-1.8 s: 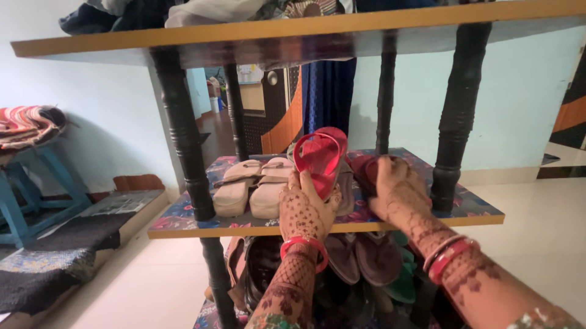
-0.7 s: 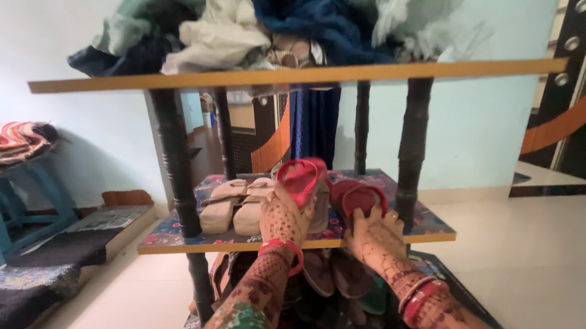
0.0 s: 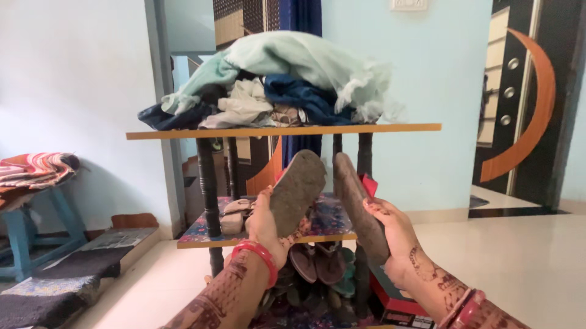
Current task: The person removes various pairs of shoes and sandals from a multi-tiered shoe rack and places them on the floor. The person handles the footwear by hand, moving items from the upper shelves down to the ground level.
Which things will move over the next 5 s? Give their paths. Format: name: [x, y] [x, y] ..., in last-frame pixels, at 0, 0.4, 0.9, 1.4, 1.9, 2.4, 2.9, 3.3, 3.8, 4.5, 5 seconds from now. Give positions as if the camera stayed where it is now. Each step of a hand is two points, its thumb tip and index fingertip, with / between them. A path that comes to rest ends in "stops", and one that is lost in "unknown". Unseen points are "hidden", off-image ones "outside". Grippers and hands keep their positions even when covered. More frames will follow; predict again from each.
red flip-flop: [295, 195] [342, 195] [438, 226] [508, 314] outside outside outside outside outside hidden hidden
red flip-flop: [360, 206] [382, 231] [467, 253] outside outside outside outside outside outside outside hidden
left hand: [268, 188]/[283, 193] [347, 206]/[347, 204] [444, 231]/[419, 226] outside/[505, 317] outside outside outside outside outside [335, 279]/[340, 265] [269, 252]/[275, 240]
right hand: [369, 202]/[361, 201] [386, 214]/[383, 215] [468, 242]/[466, 244] outside outside outside outside outside outside [343, 276]/[342, 259] [314, 234]/[315, 231]

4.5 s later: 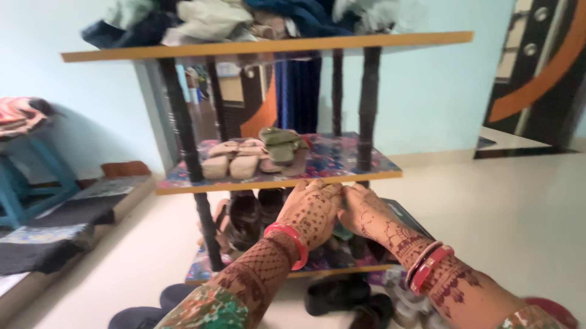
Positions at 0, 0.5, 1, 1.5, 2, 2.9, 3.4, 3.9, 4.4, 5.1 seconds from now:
pair of olive green slides: [280, 144] [280, 144] [280, 139] [283, 142] [283, 139] [248, 145] stops
pink slide with woven beige strap: hidden [296, 153] [296, 153] [296, 153] [296, 153] [296, 153] [283, 142] [281, 141] [284, 142] [298, 137]
pink slide with woven beige strap: [270, 164] [270, 164] [270, 164] [270, 164] [270, 164] [270, 164] [270, 164] [270, 164] [270, 151] [283, 147]
left hand: [331, 215]/[337, 200] [255, 188]/[261, 174] [293, 150]/[263, 132] [264, 149]/[258, 143] [306, 147]/[267, 130] [257, 154]/[230, 141] stops
right hand: [339, 212]/[340, 194] [308, 169]/[309, 165] [320, 163]/[315, 160] [317, 162]/[318, 153] [318, 164]/[318, 156] [320, 165]/[317, 156] [261, 159]/[292, 149] [268, 162]/[274, 153] [268, 169]/[265, 162] [294, 159]/[302, 148]

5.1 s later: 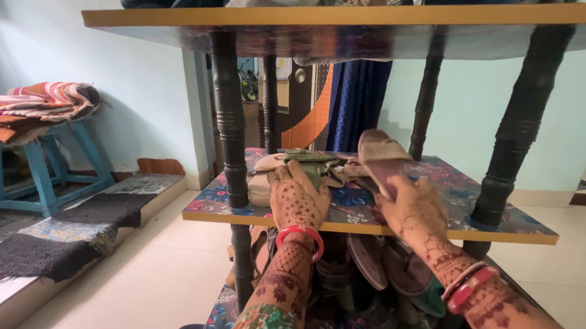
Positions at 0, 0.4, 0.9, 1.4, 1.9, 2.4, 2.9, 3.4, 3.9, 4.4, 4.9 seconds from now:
pair of olive green slides: [309, 169] [311, 169] [313, 157] [418, 147] outside outside outside outside hidden hidden hidden
pink slide with woven beige strap: [385, 164] [376, 173] [377, 172] [379, 179] [381, 186] [381, 186] [381, 186] [381, 186] [375, 179] [376, 179] [384, 178]
pink slide with woven beige strap: [359, 175] [351, 174] [346, 175] [350, 177] [353, 178] [353, 178] [353, 178] [353, 178] [349, 172] [353, 176] [368, 182]
left hand: [322, 182]/[288, 160] [322, 182]/[290, 163] [326, 167]/[289, 154] [428, 185]/[386, 134] outside outside outside outside [412, 253]/[412, 219] [370, 245]/[358, 211] [362, 262]/[363, 213]
right hand: [377, 195]/[389, 180] [372, 205]/[387, 189] [367, 205]/[385, 189] [430, 140]/[403, 148] outside outside outside outside [415, 236]/[423, 210] [370, 210]/[405, 184] [397, 203]/[418, 203]

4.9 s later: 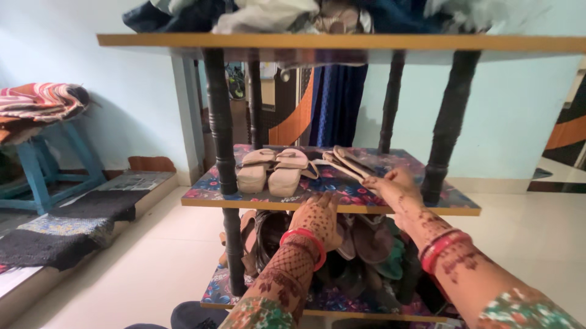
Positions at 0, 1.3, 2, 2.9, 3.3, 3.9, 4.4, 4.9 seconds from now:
pink slide with woven beige strap: [357, 164] [212, 225] [171, 325] [191, 322] outside [172, 328] stops
pink slide with woven beige strap: [345, 170] [200, 239] outside outside outside outside outside outside
mauve flip-flop with white flower strap: [345, 238] [345, 238] [345, 238] [345, 238] [345, 238] [345, 238] [345, 238] [330, 226]
left hand: [336, 232]/[337, 193] [204, 251]/[213, 245] outside outside outside outside [244, 290]/[240, 266] [264, 299]/[263, 258]
right hand: [365, 183]/[383, 183] [244, 247]/[256, 236] outside/[198, 326] outside/[219, 325] outside outside [273, 256]/[273, 242] [324, 248]/[334, 222]

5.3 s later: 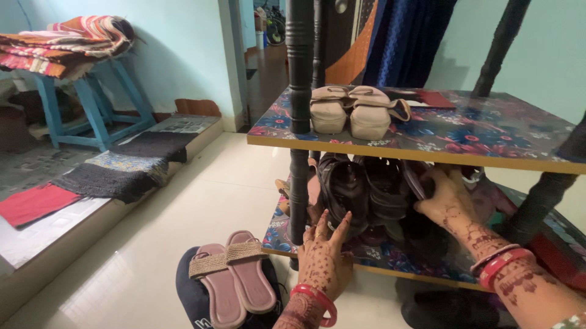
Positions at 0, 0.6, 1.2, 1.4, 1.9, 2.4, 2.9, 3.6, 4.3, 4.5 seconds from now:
mauve flip-flop with white flower strap: [417, 180] [371, 204] [361, 215] [361, 217] [313, 219] [203, 239] [243, 267] [248, 270] stops
mauve flip-flop with white flower strap: [487, 195] [487, 195] [494, 186] [498, 190] [491, 193] hidden hidden [513, 185] [505, 188] [503, 185]
pair of teal green flip-flops: [496, 219] [496, 219] [496, 219] [496, 219] [496, 219] [496, 219] [496, 219] [496, 219] [495, 211] [496, 207]
left hand: [349, 261]/[349, 212] [354, 207]/[353, 193] [342, 225]/[328, 207] [341, 228]/[330, 207] [282, 225]/[279, 210] [171, 256]/[171, 245] [245, 274]/[237, 270] [466, 257]/[461, 238] [447, 244]/[434, 213] [448, 245]/[441, 217]
right hand: [416, 207]/[426, 180] [361, 251]/[367, 227] [444, 201]/[455, 171] [446, 223]/[459, 187] [348, 212]/[355, 192] [210, 269]/[223, 233] [282, 274]/[283, 260] [478, 224]/[483, 189] [481, 203]/[481, 196] [474, 201]/[472, 194]

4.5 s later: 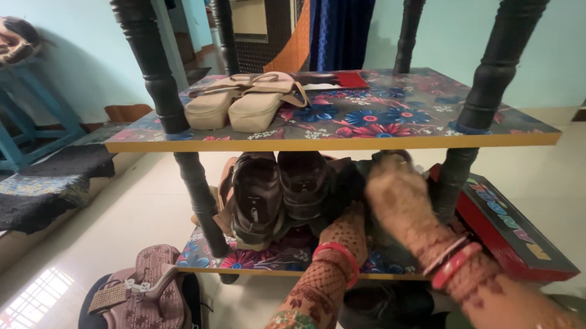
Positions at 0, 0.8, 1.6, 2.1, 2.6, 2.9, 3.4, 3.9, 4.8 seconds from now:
mauve flip-flop with white flower strap: [392, 169] [375, 210] [247, 212] [247, 206] [238, 208] [204, 229] [21, 290] [78, 295] [96, 292]
pair of teal green flip-flops: [386, 196] [403, 177] [389, 189] [387, 188] [346, 198] [332, 216] [220, 253] [146, 283] [160, 288]
left hand: [370, 236]/[363, 206] [356, 218]/[351, 214] [233, 212]/[238, 217] [236, 209]/[240, 213] [247, 210]/[244, 211] [213, 219]/[221, 222] [58, 276]/[81, 271] [98, 305]/[106, 310] [111, 321]/[120, 325]
right hand: [384, 188]/[382, 180] [392, 203]/[383, 200] [380, 197]/[395, 157] [373, 196]/[398, 166] [348, 192]/[359, 163] [334, 205]/[333, 191] [234, 237]/[232, 235] [170, 277]/[171, 269] [179, 281]/[194, 269]

